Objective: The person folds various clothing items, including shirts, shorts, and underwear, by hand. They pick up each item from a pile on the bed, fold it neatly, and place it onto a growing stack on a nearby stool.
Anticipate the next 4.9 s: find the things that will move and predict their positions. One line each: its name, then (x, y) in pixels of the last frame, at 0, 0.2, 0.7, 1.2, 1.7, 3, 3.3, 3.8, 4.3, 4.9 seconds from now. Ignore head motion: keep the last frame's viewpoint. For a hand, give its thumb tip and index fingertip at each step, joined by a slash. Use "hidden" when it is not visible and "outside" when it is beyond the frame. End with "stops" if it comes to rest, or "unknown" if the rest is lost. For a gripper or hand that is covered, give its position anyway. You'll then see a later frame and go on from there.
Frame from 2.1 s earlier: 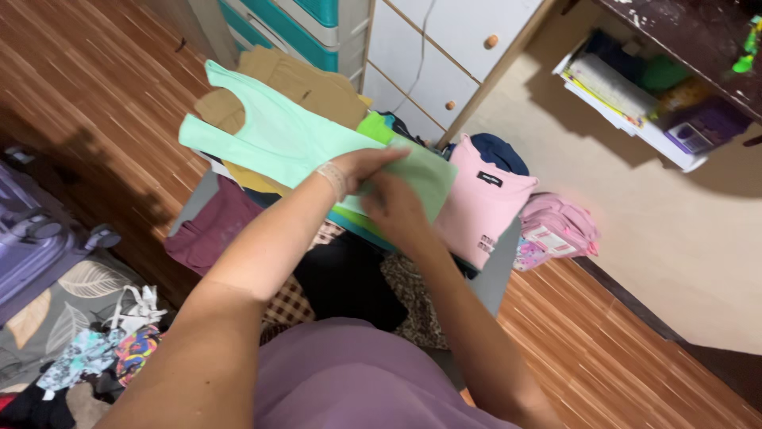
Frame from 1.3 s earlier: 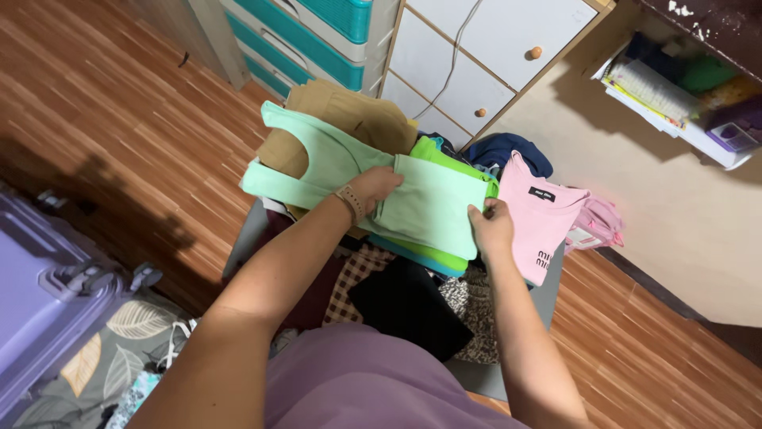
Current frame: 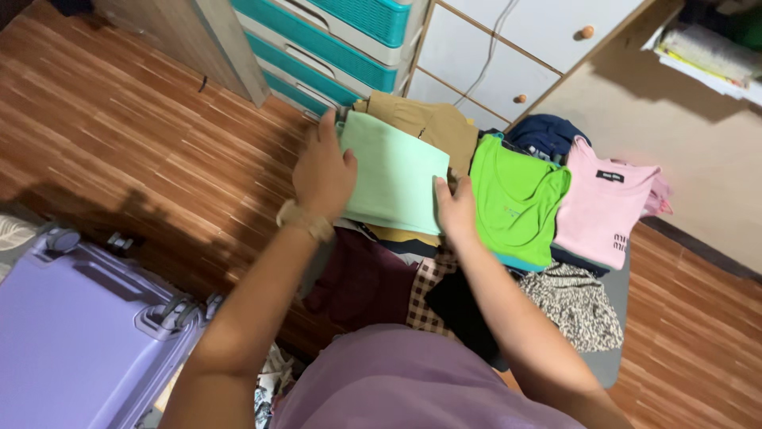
mint green tank top: (391, 175) (401, 173) (409, 185) (507, 180) (480, 185) (516, 176) stops
multicolored patterned bra: (282, 418) (282, 418) (282, 418) (282, 418) (282, 418) (282, 418) (283, 389) outside (705, 426) outside
left hand: (348, 157)/(330, 121) (411, 185)/(396, 158) (375, 157)/(407, 142) (457, 124)/(515, 134) (460, 179)/(453, 156) outside (271, 397)/(273, 396) outside (669, 414)/(632, 358) (729, 401)/(733, 367)
right hand: (436, 179)/(446, 170) (441, 165)/(431, 166) (416, 284)/(411, 256) (574, 193)/(575, 171) (528, 209)/(544, 191) (391, 387)/(372, 366) (384, 387)/(363, 364) outside (756, 407)/(728, 400) outside

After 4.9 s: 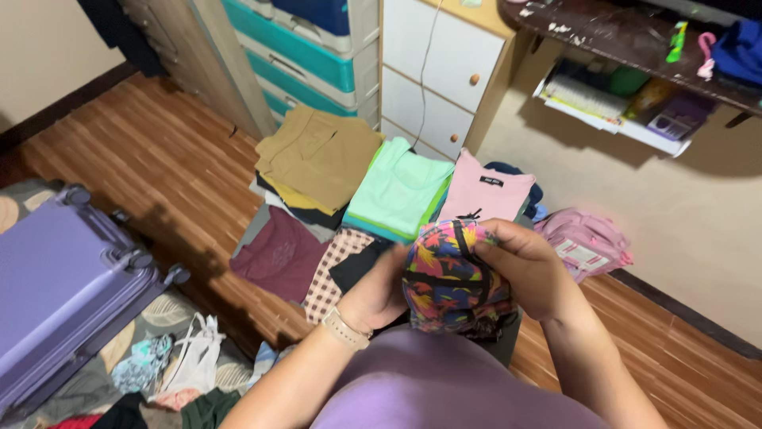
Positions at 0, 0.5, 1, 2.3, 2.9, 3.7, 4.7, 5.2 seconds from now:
multicolored patterned bra: (455, 276) (421, 212) (402, 190) (326, 174) (333, 183) (396, 199) (277, 191) (274, 247)
folded black shorts: (357, 268) (357, 268) (357, 268) (357, 268) (357, 268) (357, 268) (357, 268) (381, 288)
left hand: (406, 241)/(445, 245) (376, 178)/(394, 167) (385, 176)/(394, 157) (323, 162)/(342, 167) (320, 174)/(343, 177) (380, 192)/(391, 185) (246, 192)/(259, 181) (251, 255)/(259, 245)
right hand: (474, 242)/(460, 237) (435, 173)/(431, 174) (427, 182)/(413, 192) (367, 182)/(386, 175) (365, 179)/(347, 176) (425, 192)/(404, 192) (365, 214)/(363, 210) (354, 330)/(368, 294)

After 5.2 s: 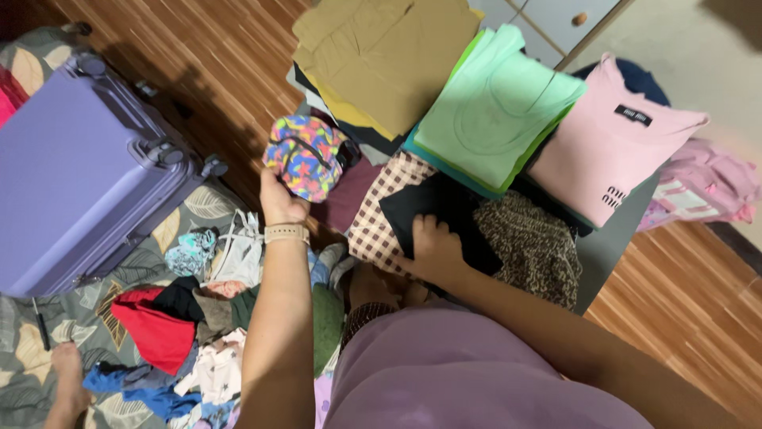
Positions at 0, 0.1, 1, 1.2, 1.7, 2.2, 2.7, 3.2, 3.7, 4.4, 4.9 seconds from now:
folded black shorts: (438, 220) (439, 218) (471, 190) (518, 50) (480, 108) (471, 94) (494, 152) (509, 238) (525, 224) stops
light blue patterned garment: (190, 253) (190, 253) (190, 253) (190, 253) (190, 253) (190, 253) (190, 253) (190, 253) (190, 253) (201, 234) (172, 229)
left hand: (277, 162)/(286, 148) (280, 163)/(285, 154) (439, 181)/(451, 163) (453, 67)/(469, 45) (437, 147)/(438, 124) (441, 106)/(412, 73) (451, 193)/(479, 135) (497, 210)/(495, 173) (333, 241)/(322, 222) (214, 241)/(193, 224) (162, 235)/(154, 235)
right hand: (401, 260)/(420, 219) (413, 235)/(422, 215) (536, 167)/(514, 152) (593, 81)/(578, 52) (529, 140)/(531, 150) (507, 101)/(535, 94) (549, 147)/(541, 115) (527, 250)/(571, 221) (494, 250)/(510, 207) (300, 230)/(285, 204) (306, 207)/(295, 187)

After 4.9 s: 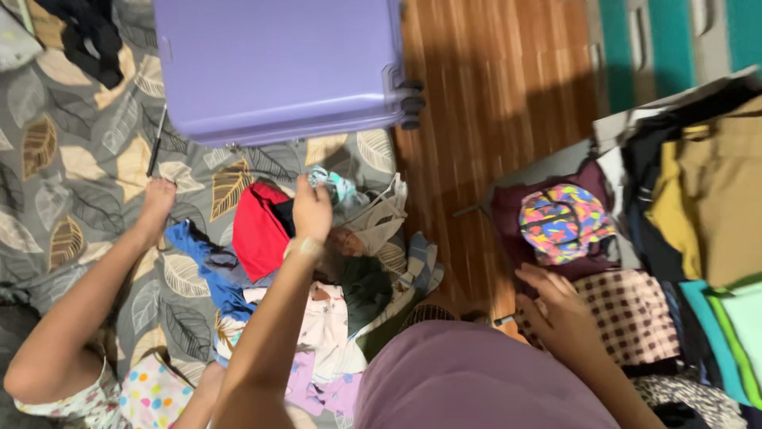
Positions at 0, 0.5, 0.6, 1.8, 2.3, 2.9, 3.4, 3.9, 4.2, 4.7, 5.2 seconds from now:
light blue patterned garment: (336, 187) (461, 333) (411, 365) (320, 310) stops
pink floral bra with white straps: (371, 223) (371, 223) (371, 223) (381, 202) outside outside outside outside outside outside outside
left hand: (323, 185)/(314, 177) (424, 355)/(429, 335) (379, 363)/(378, 350) (371, 196)/(388, 179) outside outside outside outside outside outside outside
right hand: (522, 301)/(524, 274) (470, 365)/(458, 314) (474, 375)/(460, 331) (421, 235)/(425, 182) outside outside outside outside outside outside outside

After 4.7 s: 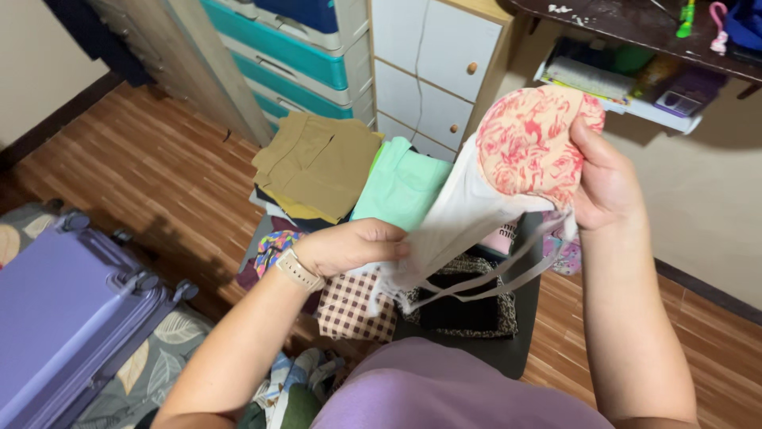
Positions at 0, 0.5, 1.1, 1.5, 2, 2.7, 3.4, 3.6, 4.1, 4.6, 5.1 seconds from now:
pink floral bra with white straps: (524, 155) (490, 217) (347, 214) (306, 266) (271, 240) (280, 246) stops
black underwear: outside outside outside outside outside outside outside outside (124, 422) (211, 225) (428, 220)
left hand: (405, 252)/(415, 255) (328, 187)/(334, 165) (327, 208)/(338, 186) (281, 249)/(295, 236) (254, 222)/(270, 227) (244, 245)/(243, 232) outside outside outside/(124, 425) (183, 255)/(176, 212) (417, 239)/(394, 174)
right hand: (577, 119)/(541, 106) (516, 155)/(488, 140) (355, 186)/(362, 163) (316, 233)/(299, 241) (330, 252)/(330, 253) (267, 275)/(260, 240) (243, 283)/(237, 253) (238, 314)/(223, 294) (216, 309)/(196, 293) (226, 241)/(238, 214) (451, 215)/(440, 197)

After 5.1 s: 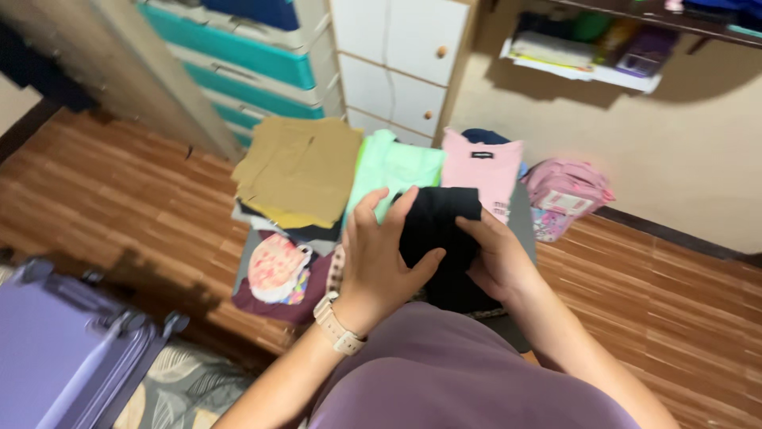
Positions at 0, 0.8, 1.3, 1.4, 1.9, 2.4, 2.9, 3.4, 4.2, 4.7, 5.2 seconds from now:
black underwear: (438, 226) (513, 239) (422, 237) (413, 215) (430, 223) (448, 248) (454, 229) (427, 246) (384, 339) (385, 305) (351, 270)
left hand: (437, 252)/(408, 190) (502, 220)/(533, 184) (520, 175)/(510, 162) (527, 149)/(516, 126) (333, 210)/(340, 189) (381, 156)/(368, 148) (447, 226)/(418, 219) (308, 256)/(315, 233) (375, 329)/(379, 303) (365, 341)/(368, 319) (325, 379)/(305, 368)
right hand: (462, 219)/(447, 200) (544, 201)/(540, 184) (466, 225)/(454, 180) (446, 220)/(453, 213) (556, 222)/(565, 214) (550, 285)/(536, 278) (457, 179)/(462, 165) (452, 220)/(411, 211) (385, 337)/(344, 295) (409, 275)/(397, 281) (346, 251)/(346, 229)

